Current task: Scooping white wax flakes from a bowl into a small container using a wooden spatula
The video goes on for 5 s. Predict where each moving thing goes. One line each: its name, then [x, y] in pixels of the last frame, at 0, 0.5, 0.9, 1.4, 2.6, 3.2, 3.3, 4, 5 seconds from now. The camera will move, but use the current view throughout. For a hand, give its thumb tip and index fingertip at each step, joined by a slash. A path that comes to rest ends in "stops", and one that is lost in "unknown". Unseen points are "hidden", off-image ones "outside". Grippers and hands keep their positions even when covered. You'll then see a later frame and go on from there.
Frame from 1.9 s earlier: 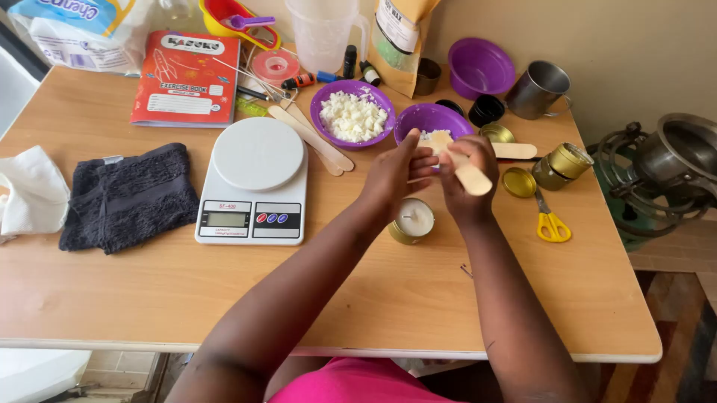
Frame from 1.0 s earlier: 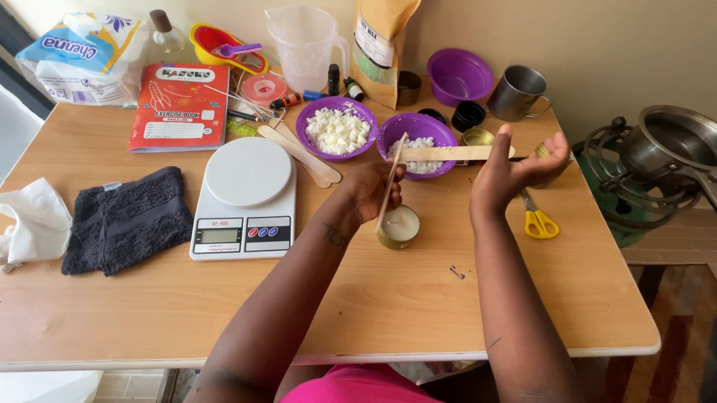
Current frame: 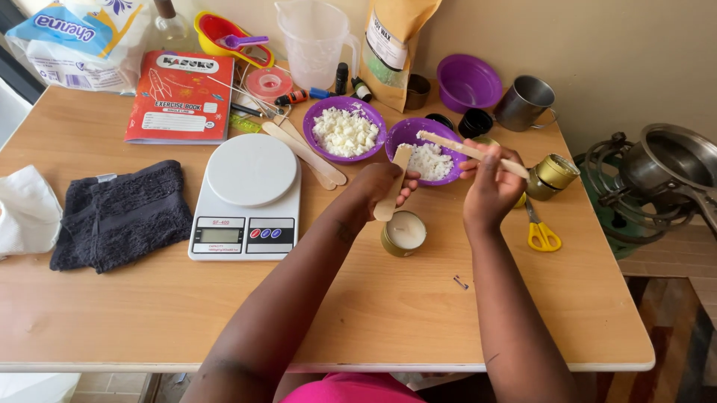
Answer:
wooden spatula with rounded ends: [473, 153] [450, 157] [458, 166] [485, 167] [473, 171] [470, 174] [462, 175] [452, 179] [454, 160]
left hand: [400, 172]/[417, 177] [404, 174]/[419, 180] [404, 176]/[417, 181] [402, 178]/[415, 183] [407, 176]/[419, 181] [409, 173]/[394, 172] [407, 174]/[395, 173] [396, 166]/[412, 179] [377, 155]/[388, 156]
right hand: [495, 147]/[483, 149] [454, 149]/[448, 158] [472, 157]/[460, 167] [487, 156]/[472, 165] [473, 161]/[460, 167] [485, 175]/[473, 181] [472, 174]/[462, 181] [461, 179]/[453, 189] [519, 155]/[557, 166]

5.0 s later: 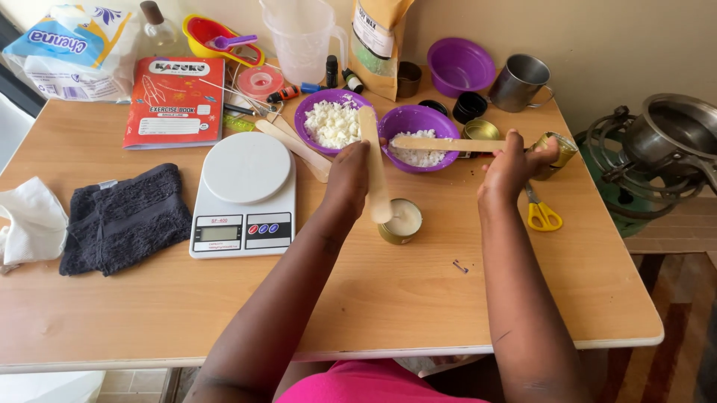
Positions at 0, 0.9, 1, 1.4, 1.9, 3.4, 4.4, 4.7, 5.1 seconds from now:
wooden spatula with broken tip: [374, 165] [477, 134] [477, 142] [459, 159] [460, 157] [427, 127] [432, 131] [441, 138] [457, 143]
left hand: [367, 144]/[380, 144] [415, 247]/[406, 191] [410, 241]/[406, 189] [414, 252]/[411, 180] [411, 236]/[412, 183] [404, 236]/[406, 195] stops
right hand: [515, 134]/[555, 143] [508, 120]/[502, 118] [508, 119]/[502, 119] [481, 130]/[479, 125] [494, 127]/[467, 136] [438, 96]/[428, 133] [450, 94]/[436, 129] [465, 101]/[448, 135] [485, 110]/[463, 141]

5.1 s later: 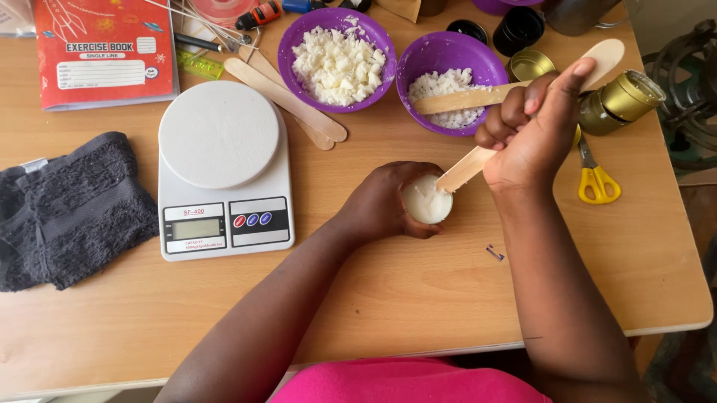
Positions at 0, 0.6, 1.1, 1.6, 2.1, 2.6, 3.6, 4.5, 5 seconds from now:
wooden spatula with broken tip: [530, 116] [501, 113] [498, 115] [492, 119] [490, 125] [515, 125] [509, 121] [514, 132] [531, 131]
left hand: [437, 232]/[442, 183] [436, 232]/[442, 179] [436, 232]/[441, 179] [437, 235]/[443, 177] [437, 235]/[444, 176] [438, 234]/[443, 178] [438, 234]/[443, 179] [438, 233]/[444, 182] [436, 247]/[447, 170]
right hand: [593, 69]/[536, 111] [546, 52]/[503, 106] [547, 53]/[505, 102] [540, 56]/[503, 106] [541, 65]/[503, 112] [581, 78]/[523, 123] [551, 64]/[508, 113] [573, 86]/[523, 126] [597, 96]/[534, 131]

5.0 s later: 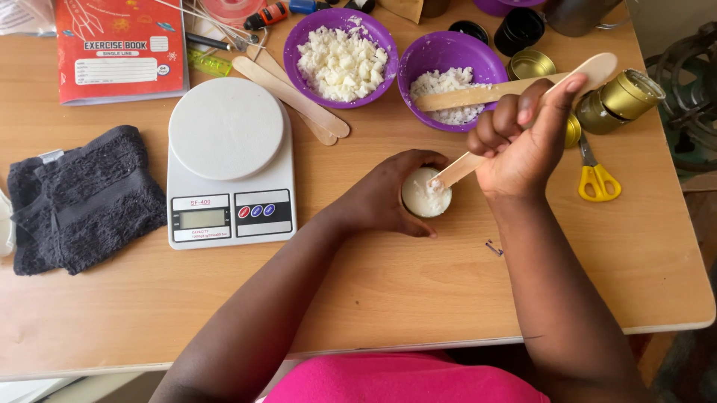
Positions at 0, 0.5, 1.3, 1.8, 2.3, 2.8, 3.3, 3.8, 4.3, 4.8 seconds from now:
wooden spatula with broken tip: [523, 121] [540, 122] [519, 148] [527, 140] [537, 124] [534, 122] [530, 129] [523, 123] [542, 128] [539, 140]
left hand: [433, 238]/[444, 163] [429, 242]/[443, 156] [433, 236]/[438, 154] [430, 231]/[441, 172] [430, 233]/[443, 172] [432, 231]/[443, 173] [431, 233]/[442, 175] [433, 236]/[442, 167] [432, 244]/[428, 164] [427, 228]/[427, 171]
right hand: [584, 85]/[526, 121] [608, 86]/[546, 121] [551, 132]/[502, 153] [569, 117]/[516, 143] [595, 95]/[538, 125] [600, 90]/[541, 121] [595, 95]/[539, 123] [585, 87]/[532, 116] [615, 100]/[546, 129] [610, 124]/[542, 140]

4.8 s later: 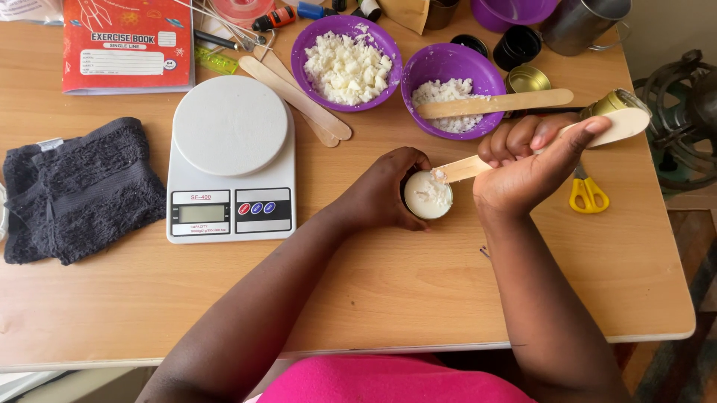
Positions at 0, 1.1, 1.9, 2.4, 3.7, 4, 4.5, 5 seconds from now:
wooden spatula with broken tip: [539, 147] [522, 136] [546, 150] [540, 154] [530, 135] [519, 127] [509, 160] [531, 160]
right hand: [606, 134]/[541, 148] [582, 110]/[527, 134] [602, 126]/[544, 146] [583, 126]/[531, 147] [588, 101]/[534, 125] [575, 102]/[524, 126] [541, 154]/[488, 170] [559, 136]/[514, 152]

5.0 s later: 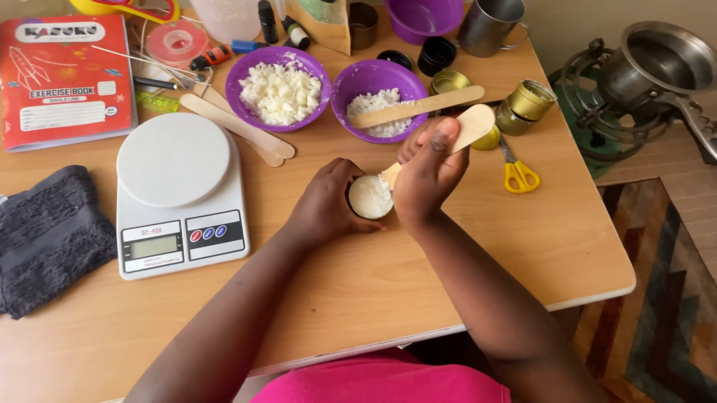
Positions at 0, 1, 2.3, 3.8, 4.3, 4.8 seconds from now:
wooden spatula with broken tip: [437, 147] [438, 132] [438, 140] [445, 129] [433, 130] [441, 134]
right hand: [453, 123]/[423, 142] [471, 98]/[441, 121] [449, 108]/[434, 146] [460, 87]/[449, 127] [451, 90]/[445, 126] [456, 99]/[446, 136]

